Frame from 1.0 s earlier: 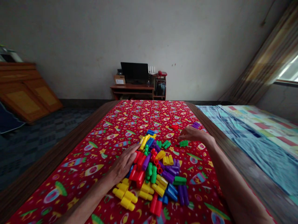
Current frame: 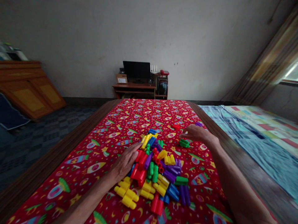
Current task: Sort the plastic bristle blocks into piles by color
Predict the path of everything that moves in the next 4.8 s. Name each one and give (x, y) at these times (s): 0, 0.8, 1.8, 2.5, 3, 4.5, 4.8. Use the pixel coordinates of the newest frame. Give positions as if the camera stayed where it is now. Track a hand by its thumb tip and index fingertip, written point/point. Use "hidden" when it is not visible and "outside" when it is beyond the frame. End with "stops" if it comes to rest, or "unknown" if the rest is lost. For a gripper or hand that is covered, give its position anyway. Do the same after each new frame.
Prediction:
blue block: (152, 132) (163, 133) hidden (207, 141) stops
small yellow block: (156, 135) (156, 135) (156, 135) (165, 134) (189, 127) (204, 167) (204, 167)
yellow block: (169, 160) (169, 160) (169, 160) (169, 160) (169, 160) (197, 154) (211, 162)

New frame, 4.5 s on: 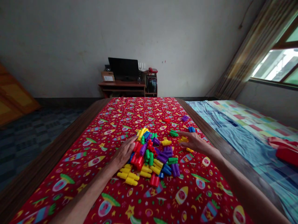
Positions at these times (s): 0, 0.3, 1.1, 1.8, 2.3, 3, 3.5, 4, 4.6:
yellow block: (183, 139) (194, 145) stops
yellow block: (166, 142) (166, 142) (175, 141) (185, 139) (187, 141) stops
red block: (150, 144) (150, 144) (150, 144) (150, 144) (153, 143) (167, 117) stops
right hand: (180, 144)/(176, 134) (190, 147)/(187, 140) unknown

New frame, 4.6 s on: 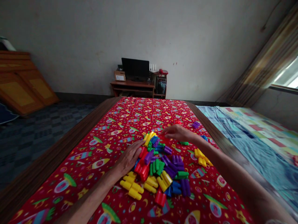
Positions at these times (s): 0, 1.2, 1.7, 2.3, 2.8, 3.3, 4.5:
blue block: (154, 140) (154, 140) (154, 140) (161, 147) (200, 136) (203, 140) (203, 140)
green block: (163, 142) (163, 142) (163, 142) (163, 142) (163, 142) (163, 142) (169, 139)
right hand: (166, 136)/(162, 135) (157, 146)/(156, 141) (159, 150)/(156, 141) (159, 150)/(158, 148) (200, 139)/(200, 139) (196, 156)/(194, 155) (171, 143)/(166, 140)

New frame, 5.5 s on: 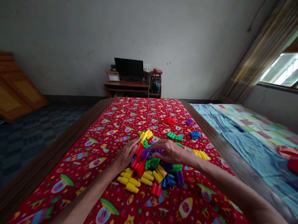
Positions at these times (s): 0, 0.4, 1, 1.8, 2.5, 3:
green block: (149, 164) (152, 153) (175, 136) (175, 135) (176, 134) hidden
green block: (155, 162) (155, 162) (155, 162) (174, 138) (172, 139) (172, 139)
green block: (177, 167) (177, 167) (177, 167) (177, 167) (168, 157) (176, 137)
right hand: (153, 159)/(149, 155) (156, 153)/(153, 152) (175, 136)/(174, 139) (174, 133)/(172, 133) (172, 163)/(164, 159) (178, 138)/(174, 137)

